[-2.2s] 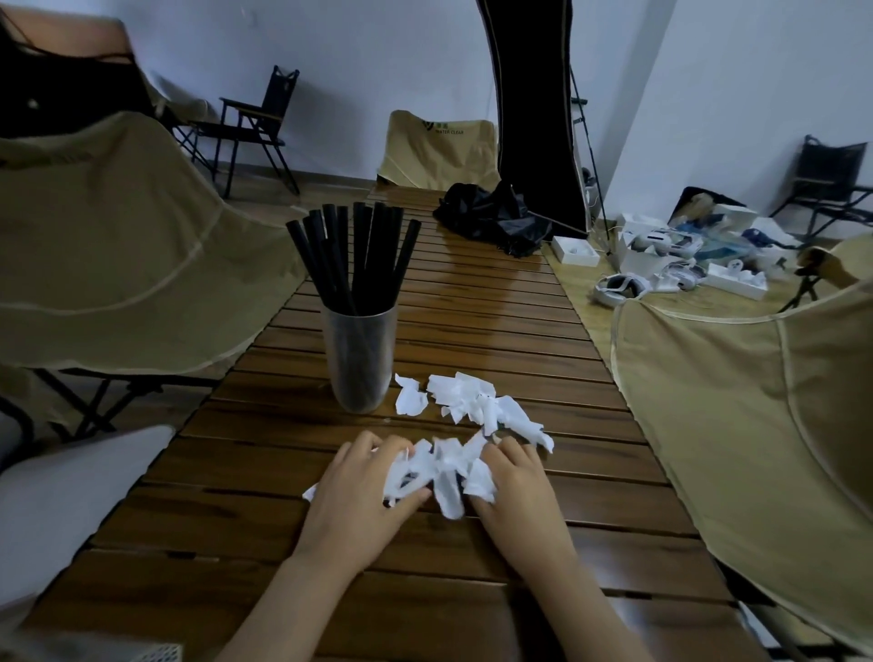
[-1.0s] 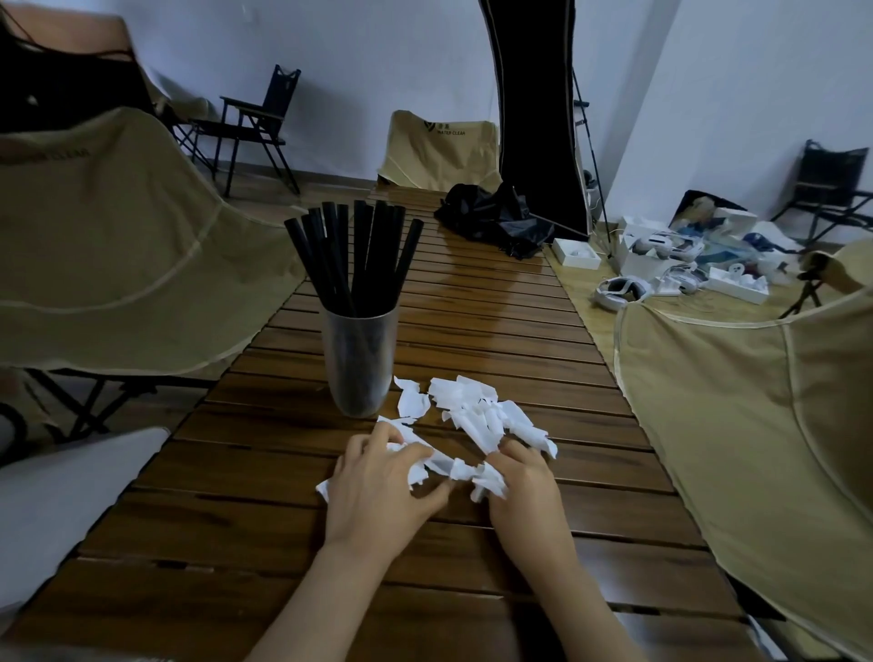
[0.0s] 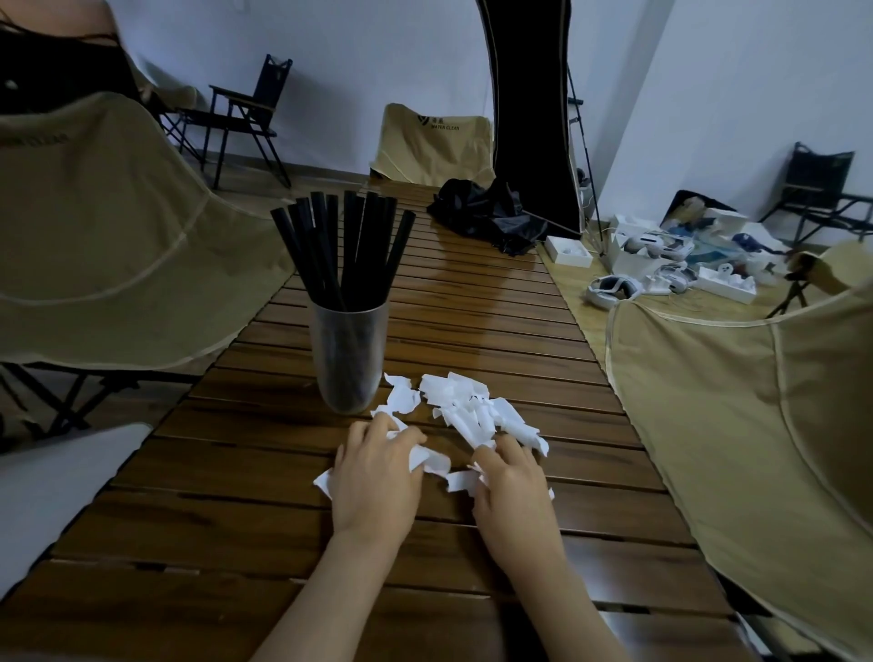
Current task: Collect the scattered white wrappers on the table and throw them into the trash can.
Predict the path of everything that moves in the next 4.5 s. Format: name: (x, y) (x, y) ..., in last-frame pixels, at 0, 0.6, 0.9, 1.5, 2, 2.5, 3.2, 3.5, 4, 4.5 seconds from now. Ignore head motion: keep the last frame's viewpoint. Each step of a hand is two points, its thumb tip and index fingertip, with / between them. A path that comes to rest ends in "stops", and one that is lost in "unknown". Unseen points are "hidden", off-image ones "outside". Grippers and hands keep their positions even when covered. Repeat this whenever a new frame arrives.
bunch of white wrappers: (420, 456) (409, 452) (414, 420) (434, 410) (430, 431) (415, 439) (418, 435) (399, 346) (365, 491) (354, 484)
bunch of white wrappers: (467, 475) (496, 456) (512, 410) (464, 415) (470, 441) (484, 433) (495, 435) (532, 389) (468, 460) (492, 467)
left hand: (429, 451)/(421, 419) (419, 447)/(407, 414) (423, 417)/(413, 356) (443, 407)/(438, 375) (444, 428)/(429, 401) (422, 435)/(414, 407) (419, 437)/(413, 383) (403, 338)/(404, 312) (420, 500)/(385, 442) (368, 502)/(358, 450)
right hand: (476, 476)/(470, 470) (486, 464)/(496, 466) (503, 408)/(511, 402) (457, 417)/(454, 399) (458, 438)/(466, 438) (476, 444)/(483, 446) (502, 433)/(487, 443) (538, 381)/(542, 376) (457, 471)/(468, 451) (499, 483)/(499, 488)

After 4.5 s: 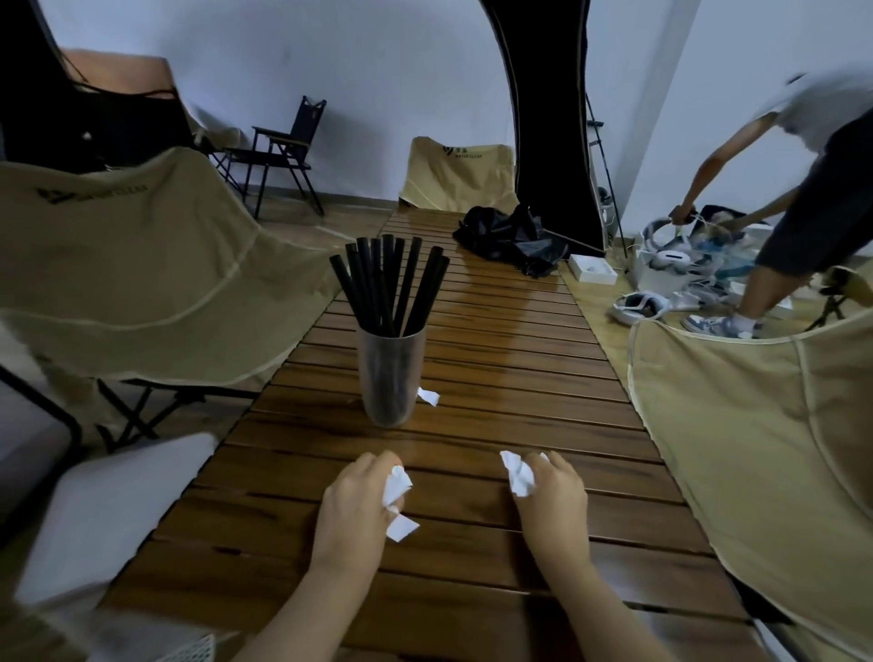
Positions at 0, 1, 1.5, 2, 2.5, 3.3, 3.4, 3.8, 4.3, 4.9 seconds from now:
bunch of white wrappers: (396, 486) (399, 458) (388, 478) (389, 497) (378, 491) (363, 458) (363, 445) (352, 443) (350, 453) (345, 460)
bunch of white wrappers: (518, 474) (541, 450) (513, 500) (482, 497) (512, 490) (477, 482) (477, 462) (426, 408) (438, 407) (437, 414)
flat white wrapper piece: (401, 527) (401, 527) (401, 527) (386, 517) hidden hidden hidden hidden hidden hidden
left hand: (408, 503)/(399, 456) (408, 462)/(417, 440) (439, 491)/(398, 451) (424, 506)/(396, 466) (381, 508)/(374, 457) (379, 470)/(371, 447) (377, 454)/(371, 435) (363, 444)/(356, 415) (363, 452)/(359, 434) (360, 458)/(356, 440)
right hand: (525, 490)/(525, 493) (528, 450)/(520, 471) (527, 453)/(513, 449) (474, 482)/(475, 488) (499, 479)/(506, 483) (461, 474)/(471, 475) (461, 454)/(469, 452) (420, 405)/(420, 377) (436, 413)/(447, 408) (433, 416)/(435, 410)

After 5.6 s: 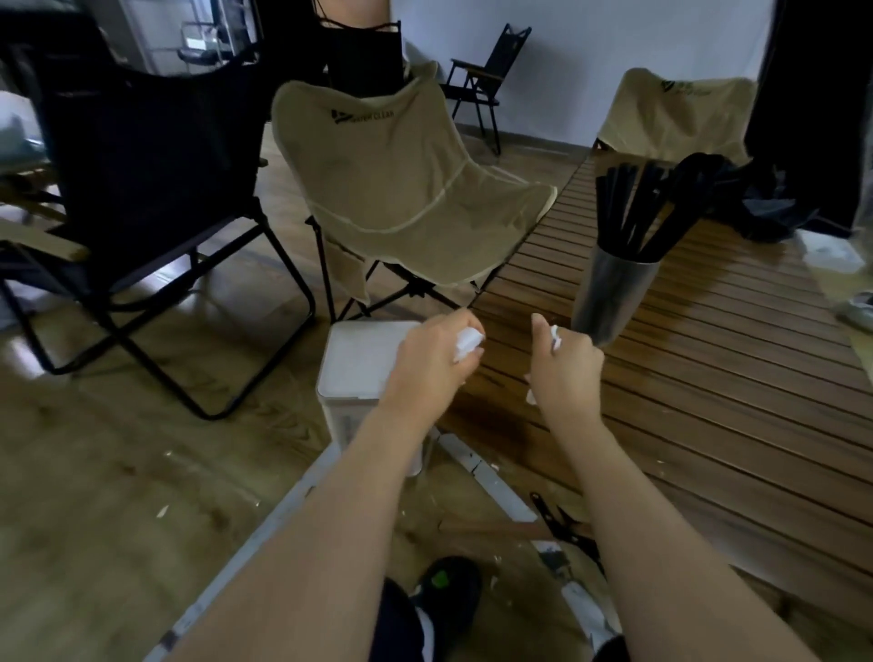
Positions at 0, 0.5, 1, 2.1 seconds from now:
bunch of white wrappers: (467, 343) (401, 319) (338, 291) hidden
bunch of white wrappers: (554, 338) (477, 324) (400, 272) hidden
left hand: (485, 345)/(486, 331) (416, 321)/(415, 311) (352, 291)/(348, 287) (372, 378)/(370, 375)
right hand: (548, 312)/(539, 349) (463, 300)/(460, 339) (392, 269)/(404, 291) (393, 360)/(395, 354)

